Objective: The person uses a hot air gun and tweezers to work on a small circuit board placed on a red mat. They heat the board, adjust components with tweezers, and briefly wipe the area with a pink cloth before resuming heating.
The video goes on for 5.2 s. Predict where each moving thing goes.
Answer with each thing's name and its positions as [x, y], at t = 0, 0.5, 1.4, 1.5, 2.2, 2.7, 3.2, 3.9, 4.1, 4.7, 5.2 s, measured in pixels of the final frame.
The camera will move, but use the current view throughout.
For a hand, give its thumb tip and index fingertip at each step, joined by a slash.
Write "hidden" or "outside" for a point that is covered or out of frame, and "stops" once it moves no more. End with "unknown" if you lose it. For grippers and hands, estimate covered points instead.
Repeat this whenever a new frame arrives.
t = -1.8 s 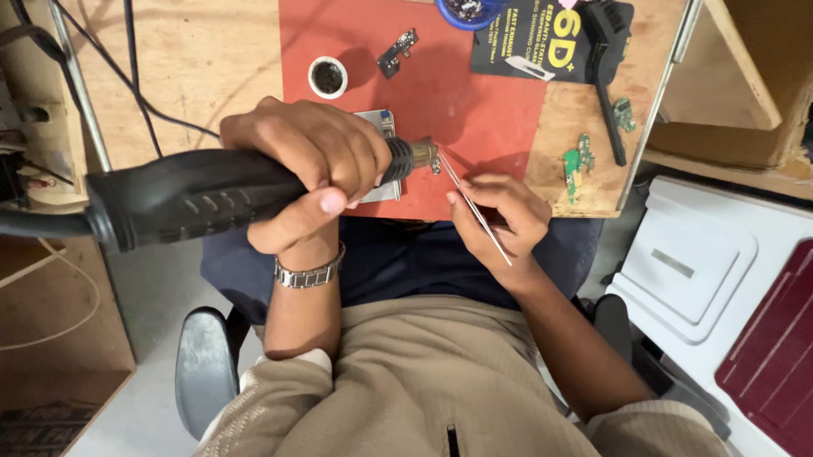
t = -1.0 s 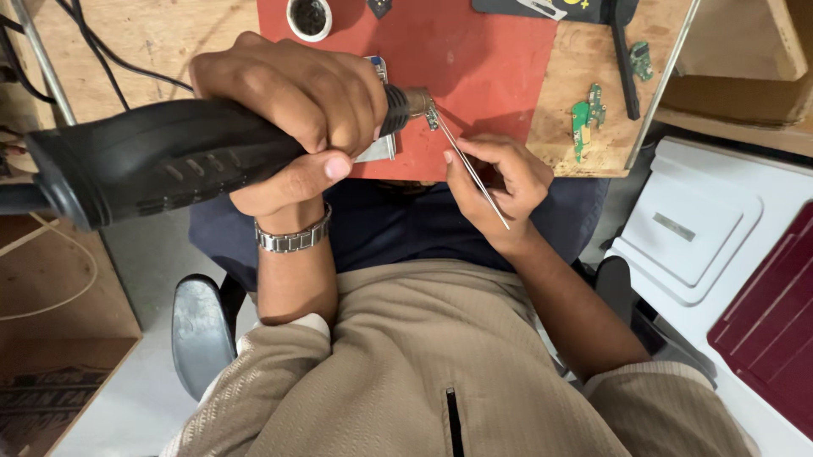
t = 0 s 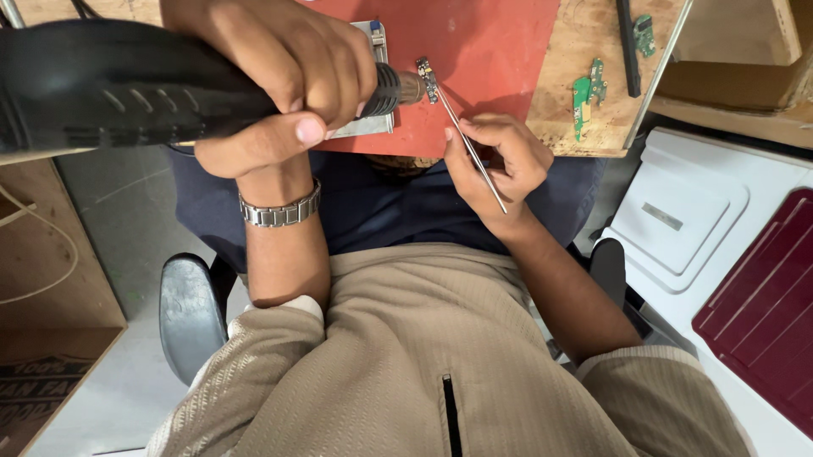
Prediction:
black hot air gun: [178, 86] [175, 85] [186, 84] [197, 83] [217, 96] [214, 93] [216, 92] [214, 88] stops
metal tweezers: [471, 150] [470, 146] [468, 140] [467, 140] [464, 141] stops
left hand: [318, 121]/[273, 124] [318, 116]/[275, 119] [329, 112]/[287, 110] [333, 116]/[288, 110] [357, 118]/[317, 109] [344, 126]/[309, 116] [346, 125]/[308, 116] [353, 113]/[307, 113] [353, 114]/[307, 111] [353, 118]/[311, 111] [347, 119]/[306, 112]

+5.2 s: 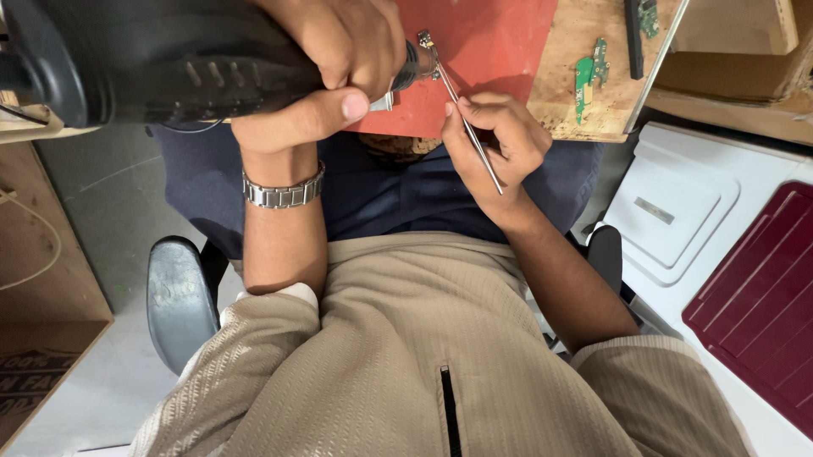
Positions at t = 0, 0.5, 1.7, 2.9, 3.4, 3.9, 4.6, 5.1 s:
black hot air gun: [222, 56] [203, 49] [224, 53] [202, 15] [209, 14] [225, 11] [229, 27] [232, 34]
left hand: [361, 99]/[316, 92] [356, 79]/[316, 71] [362, 94]/[322, 83] outside/[286, 34] outside/[300, 35] outside/[315, 33] [338, 33]/[315, 46] [351, 57]/[320, 61]

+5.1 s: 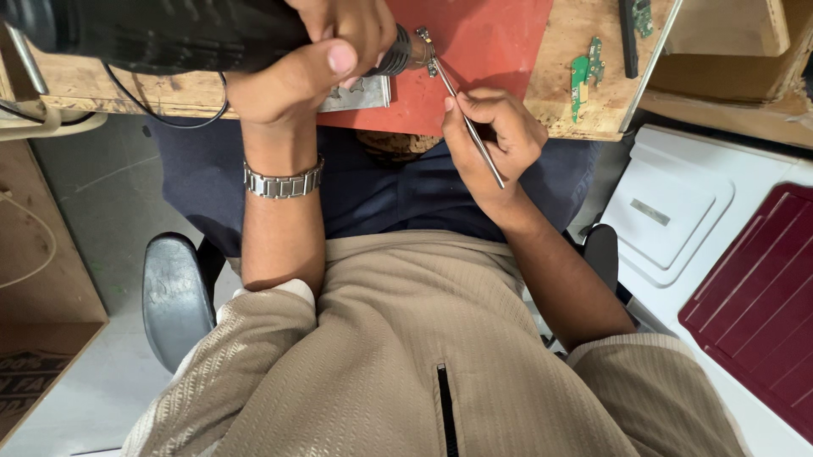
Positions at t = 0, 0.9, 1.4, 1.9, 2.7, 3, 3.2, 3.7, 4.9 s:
left hand: [346, 52]/[316, 57] [353, 58]/[319, 61] [359, 58]/[328, 62] [357, 63]/[326, 59] [351, 51]/[315, 55] [358, 64]/[324, 63] [360, 64]/[329, 56] [344, 44]/[308, 52] [351, 59]/[318, 59]

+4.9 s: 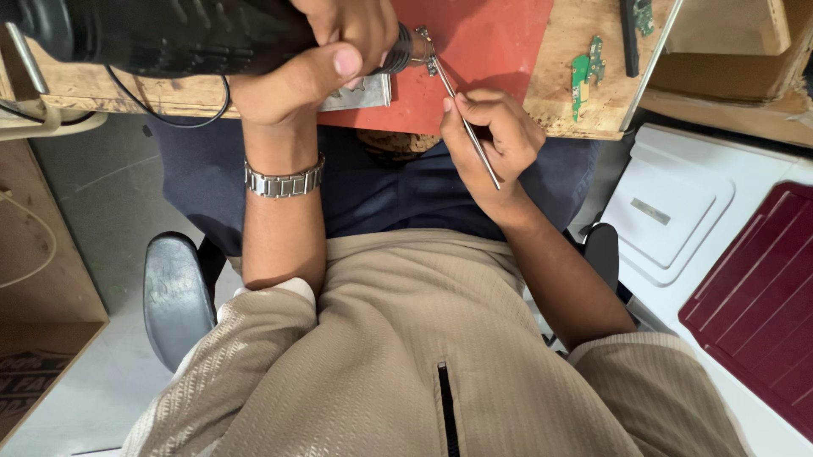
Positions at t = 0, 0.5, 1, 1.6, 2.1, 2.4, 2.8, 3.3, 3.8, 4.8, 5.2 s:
left hand: [352, 57]/[319, 57] [350, 53]/[314, 53] [350, 55]/[314, 54] [354, 49]/[324, 50] [354, 51]/[321, 51] [343, 38]/[314, 44] [343, 42]/[314, 47] [349, 45]/[316, 49] [350, 47]/[314, 54] [364, 56]/[327, 56] [361, 56]/[324, 56]

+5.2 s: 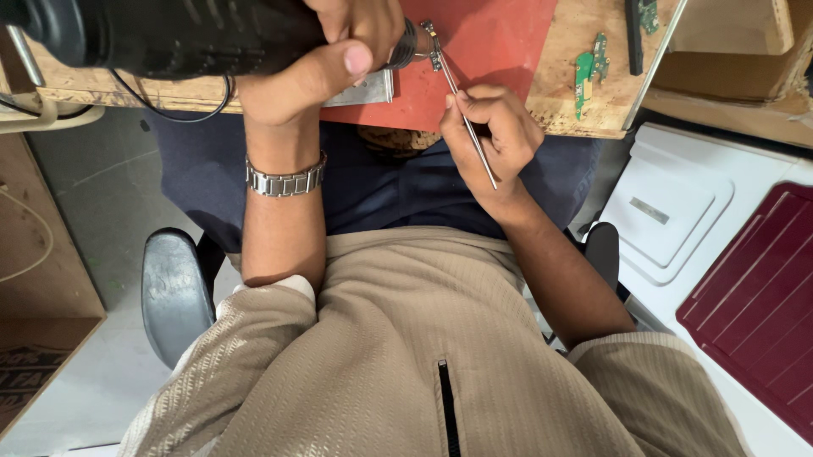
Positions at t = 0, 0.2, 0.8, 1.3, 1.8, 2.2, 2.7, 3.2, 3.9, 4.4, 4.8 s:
black hot air gun: [241, 32] [239, 35] [239, 39] [235, 39] [240, 42] [243, 40] [240, 41] [232, 38] [206, 36] [178, 41] [197, 64]
metal tweezers: [465, 119] [464, 120] [463, 119] [465, 118] [465, 118] [462, 119] [463, 118] [461, 117] [396, 146] hidden hidden
left hand: [366, 54]/[328, 53] [365, 60]/[329, 60] [366, 67]/[334, 54] [368, 65]/[332, 56] [370, 67]/[334, 58] [373, 64]/[334, 56] [372, 67]/[332, 58] [362, 61]/[329, 56] [345, 55]/[310, 56] [328, 36]/[296, 32] [345, 57]/[321, 65]
right hand: [449, 96]/[468, 110] [447, 97]/[465, 109] [449, 96]/[464, 108] [449, 96]/[464, 105] [448, 96]/[465, 105] [446, 96]/[462, 105] [447, 95]/[462, 106] [446, 95]/[464, 101] [381, 145]/[377, 133] [319, 83]/[318, 60] [304, 61]/[310, 39]

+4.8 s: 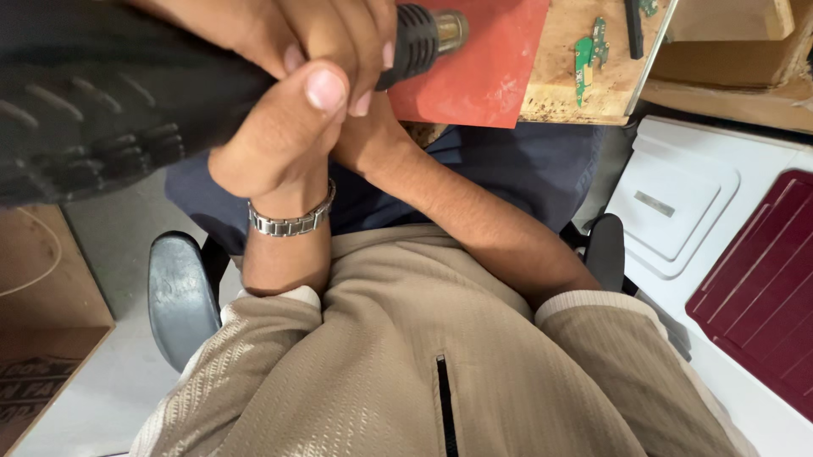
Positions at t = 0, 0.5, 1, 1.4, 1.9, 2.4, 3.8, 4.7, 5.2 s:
black hot air gun: [171, 89] [180, 92] [140, 93] [140, 96] [129, 85] [189, 52] [186, 55] [190, 55] [195, 56]
metal tweezers: hidden hidden hidden hidden [353, 149] [464, 149] [433, 129] [442, 128] [434, 129]
left hand: [323, 75]/[299, 83] [336, 84]/[307, 77] [280, 71]/[287, 45] [283, 72]/[288, 62] [272, 60]/[247, 64] [337, 23]/[342, 46] [306, 28]/[317, 47] [306, 35]/[325, 40] [317, 33]/[330, 47]
right hand: [294, 67]/[299, 45] [295, 60]/[308, 43] [306, 61]/[316, 50] [307, 59]/[322, 50] [344, 152]/[333, 137] [451, 125]/[458, 96] [420, 101]/[436, 103] [427, 97]/[440, 108] [420, 97]/[437, 104]

